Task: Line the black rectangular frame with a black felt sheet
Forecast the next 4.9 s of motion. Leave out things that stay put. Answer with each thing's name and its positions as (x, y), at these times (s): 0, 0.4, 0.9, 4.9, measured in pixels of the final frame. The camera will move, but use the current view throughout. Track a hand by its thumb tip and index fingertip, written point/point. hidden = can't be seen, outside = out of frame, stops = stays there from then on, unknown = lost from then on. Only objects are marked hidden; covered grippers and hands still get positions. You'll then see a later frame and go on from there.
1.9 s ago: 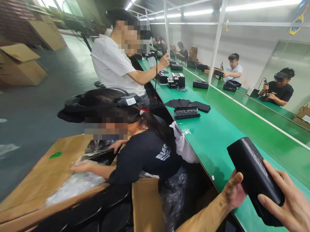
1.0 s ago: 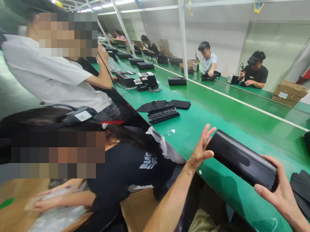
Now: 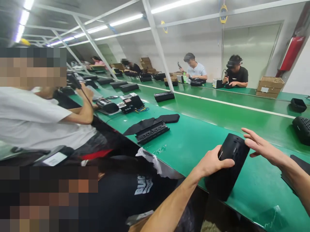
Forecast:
black speaker housing: (228, 166) (238, 161) (236, 168) outside
left hand: (236, 165)/(229, 151) (215, 166)/(211, 142) (217, 167)/(213, 150) unknown
right hand: (244, 142)/(240, 133) (256, 156)/(252, 145) (257, 171)/(255, 156) (296, 162)/(291, 158)

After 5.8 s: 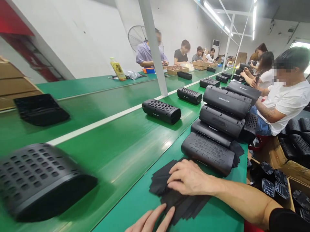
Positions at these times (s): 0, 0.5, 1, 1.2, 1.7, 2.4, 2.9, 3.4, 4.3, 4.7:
black felt sheet: (178, 191) (178, 191) (185, 193) (182, 194) (180, 201) (179, 196) (181, 175) (196, 167) hidden hidden
right hand: (167, 183)/(168, 183) (182, 176)/(174, 175) (172, 173)/(172, 170) (176, 170)/(174, 164) (179, 189)/(186, 196) (178, 163)/(184, 165) (187, 126)/(187, 133) (192, 142)/(199, 149) outside outside

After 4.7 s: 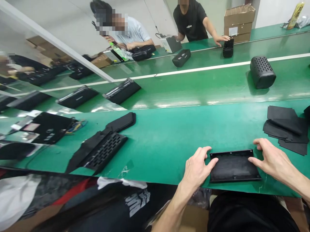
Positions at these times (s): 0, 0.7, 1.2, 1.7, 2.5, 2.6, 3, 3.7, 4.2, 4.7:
black rectangular perforated frame: (234, 167) (237, 169) (235, 170) (233, 171) (236, 172) (236, 172) (236, 172) (234, 172) (236, 173) (238, 175)
black felt sheet: (234, 169) (235, 171) (233, 172) (232, 172) (234, 173) (234, 173) (234, 173) (233, 172) (235, 174) (238, 179)
left hand: (215, 157)/(212, 151) (216, 161)/(213, 160) (213, 162)/(212, 160) (212, 161)/(212, 159) (213, 167)/(214, 162) (213, 168)/(214, 161) (213, 167)/(214, 161) (212, 165)/(213, 160) (213, 168)/(214, 162) (215, 176)/(214, 166)
right hand: (250, 156)/(253, 148) (243, 154)/(245, 154) (246, 156)/(243, 150) (247, 159)/(243, 152) (247, 155)/(245, 153) (248, 154)/(245, 153) (249, 155)/(245, 153) (247, 156)/(244, 153) (249, 156)/(244, 154) (252, 156)/(245, 153)

